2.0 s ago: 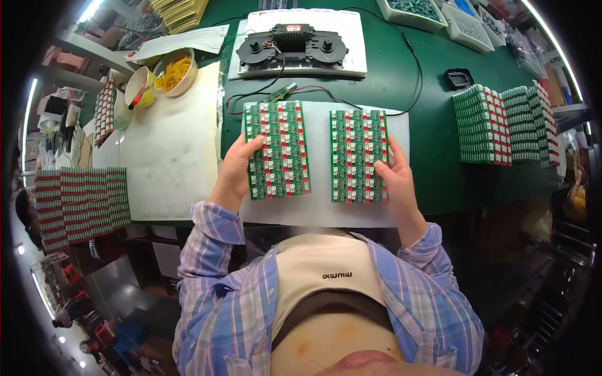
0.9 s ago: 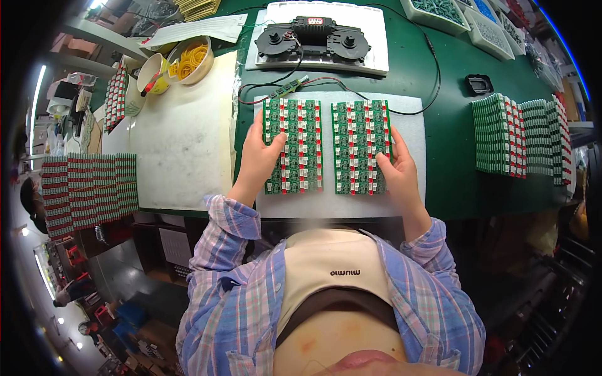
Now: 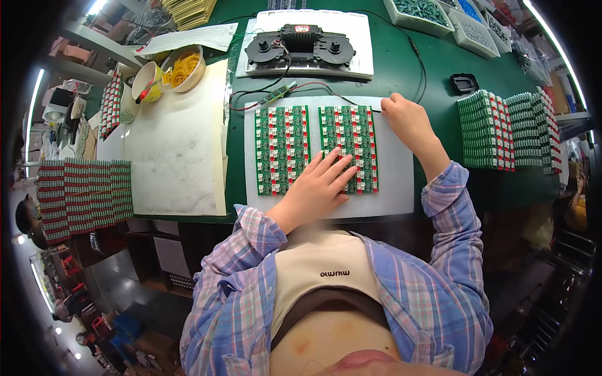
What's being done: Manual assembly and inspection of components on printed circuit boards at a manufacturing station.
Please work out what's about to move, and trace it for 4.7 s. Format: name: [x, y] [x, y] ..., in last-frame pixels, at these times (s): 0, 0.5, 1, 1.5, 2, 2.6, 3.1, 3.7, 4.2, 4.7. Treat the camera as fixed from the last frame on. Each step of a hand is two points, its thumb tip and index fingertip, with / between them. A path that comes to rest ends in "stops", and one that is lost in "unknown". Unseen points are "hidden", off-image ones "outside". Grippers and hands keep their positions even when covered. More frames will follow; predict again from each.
small test probe board with cables: [277, 94] [274, 95] [277, 82] [357, 107] [359, 103] [353, 106] [357, 108] [358, 106] [359, 105] [365, 110]
left hand: [345, 196]/[355, 168] [340, 187]/[351, 163] [264, 103]/[269, 87] [342, 111]/[349, 98] [352, 109]/[354, 99] [350, 107]/[354, 98] [350, 107]/[354, 97] [349, 108]/[353, 98] [347, 108]/[349, 98] [349, 111]/[354, 101]
right hand: [389, 110]/[391, 109] [387, 113]/[384, 108] [393, 111]/[390, 103] [391, 127]/[383, 108] [378, 117]/[370, 102] [373, 117]/[366, 102] [376, 114]/[368, 99] [375, 115]/[368, 101] [371, 114]/[366, 104] [373, 114]/[370, 108]

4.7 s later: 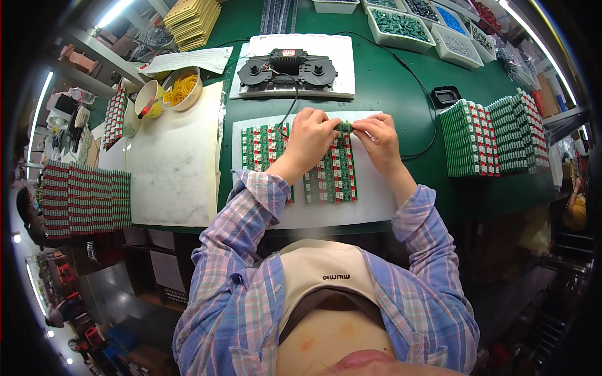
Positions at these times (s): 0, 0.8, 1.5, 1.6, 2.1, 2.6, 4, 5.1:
small test probe board with cables: [342, 126] [341, 131] [341, 132] [342, 132] [341, 132] [341, 132] [338, 142] [341, 141]
left hand: [332, 129]/[336, 119] [336, 135]/[339, 126] [336, 136]/[337, 126] [336, 136]/[337, 127] [337, 137]/[337, 127] [336, 136]/[337, 127] [335, 146]/[337, 136] [334, 147]/[335, 137]

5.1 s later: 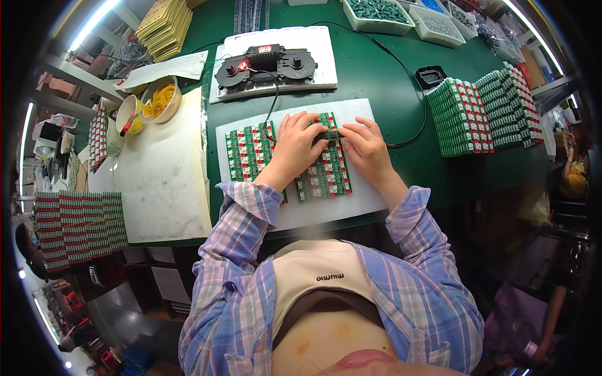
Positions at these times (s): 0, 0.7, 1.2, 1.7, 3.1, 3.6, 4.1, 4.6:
small test probe board with cables: [329, 134] [330, 135] [334, 141] [334, 145] [337, 144] [336, 145] [337, 145] [338, 155]
left hand: [323, 141]/[323, 131] [325, 139]/[326, 129] [327, 145]/[328, 137] [328, 151]/[329, 143] [328, 150]/[328, 141] [328, 151]/[328, 140] [327, 149]/[330, 139] [329, 159]/[332, 149]
right hand: [346, 142]/[340, 129] [348, 140]/[342, 131] [350, 144]/[345, 137] [348, 149]/[344, 144] [353, 151]/[344, 140] [351, 151]/[344, 141] [350, 148]/[346, 141] [352, 158]/[347, 152]

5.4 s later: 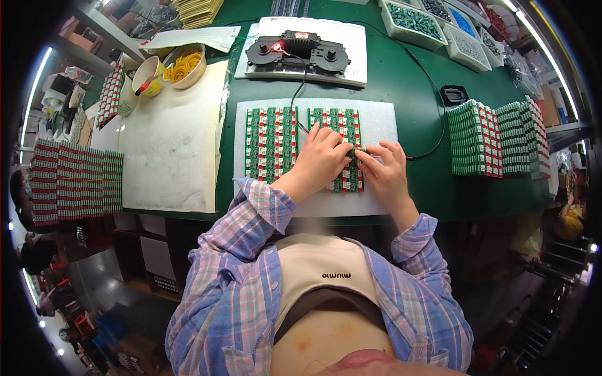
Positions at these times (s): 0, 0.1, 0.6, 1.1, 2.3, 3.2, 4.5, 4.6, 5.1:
small test probe board with cables: [352, 153] [351, 153] [348, 155] [348, 153] [349, 153] [353, 152] [360, 166] stops
left hand: [345, 158]/[349, 146] [341, 159]/[348, 144] [237, 249]/[239, 247] [231, 265]/[229, 266] [239, 266]/[234, 265] [345, 156]/[349, 146] [349, 171]/[357, 159] [349, 173]/[356, 163] [347, 173]/[353, 162]
right hand: [361, 166]/[359, 152] [361, 166]/[359, 150] [366, 166]/[363, 154] [368, 163]/[364, 153] [369, 163]/[364, 152] [367, 162]/[364, 151] [371, 172]/[370, 166] [371, 176]/[370, 169] [369, 177]/[368, 171]

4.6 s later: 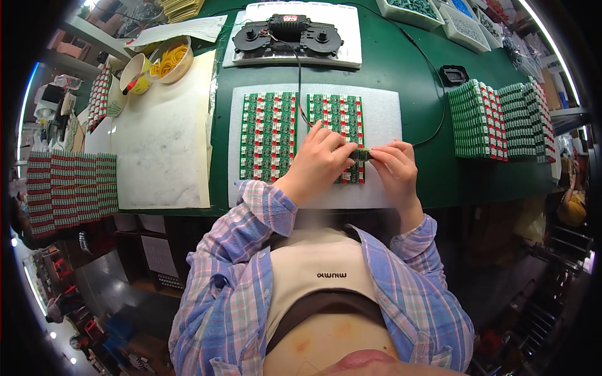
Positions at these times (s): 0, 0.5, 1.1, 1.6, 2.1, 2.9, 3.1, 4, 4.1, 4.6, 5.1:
small test probe board with cables: [359, 154] [357, 154] [354, 155] [345, 144] [343, 145] [347, 144] [347, 145] [346, 155] stops
left hand: [349, 158]/[355, 147] [346, 158]/[351, 147] [347, 159]/[351, 148] [334, 151]/[339, 139] [336, 153]/[340, 140] [340, 149]/[342, 137] [340, 149]/[343, 139] [338, 160]/[343, 149] stops
right hand: [372, 161]/[370, 153] [370, 162]/[368, 155] [367, 166]/[364, 154] [357, 156]/[354, 142] [357, 155]/[353, 142] [363, 154]/[358, 143] [363, 154]/[357, 145] [362, 161]/[359, 155] [362, 161]/[360, 154] [361, 166]/[357, 156] [364, 162]/[362, 152]

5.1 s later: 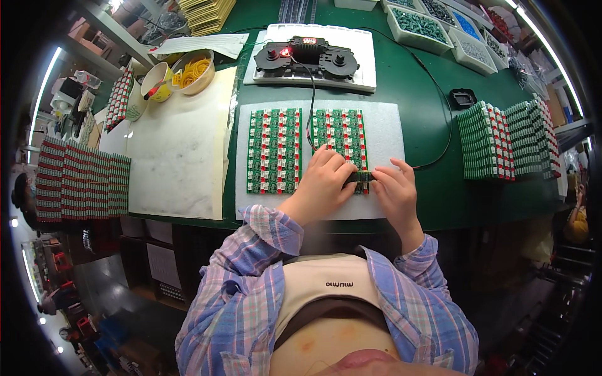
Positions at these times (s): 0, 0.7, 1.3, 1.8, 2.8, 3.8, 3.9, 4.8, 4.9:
left hand: [351, 182]/[354, 171] [352, 181]/[354, 170] [352, 180]/[355, 168] [353, 192]/[358, 178] stops
right hand: [375, 184]/[373, 174] [373, 183]/[370, 175] [374, 180]/[371, 173] [375, 191]/[373, 185] [374, 191]/[372, 186] [370, 198]/[366, 186] [370, 197]/[365, 185] [373, 194]/[372, 186] [374, 194]/[372, 186]

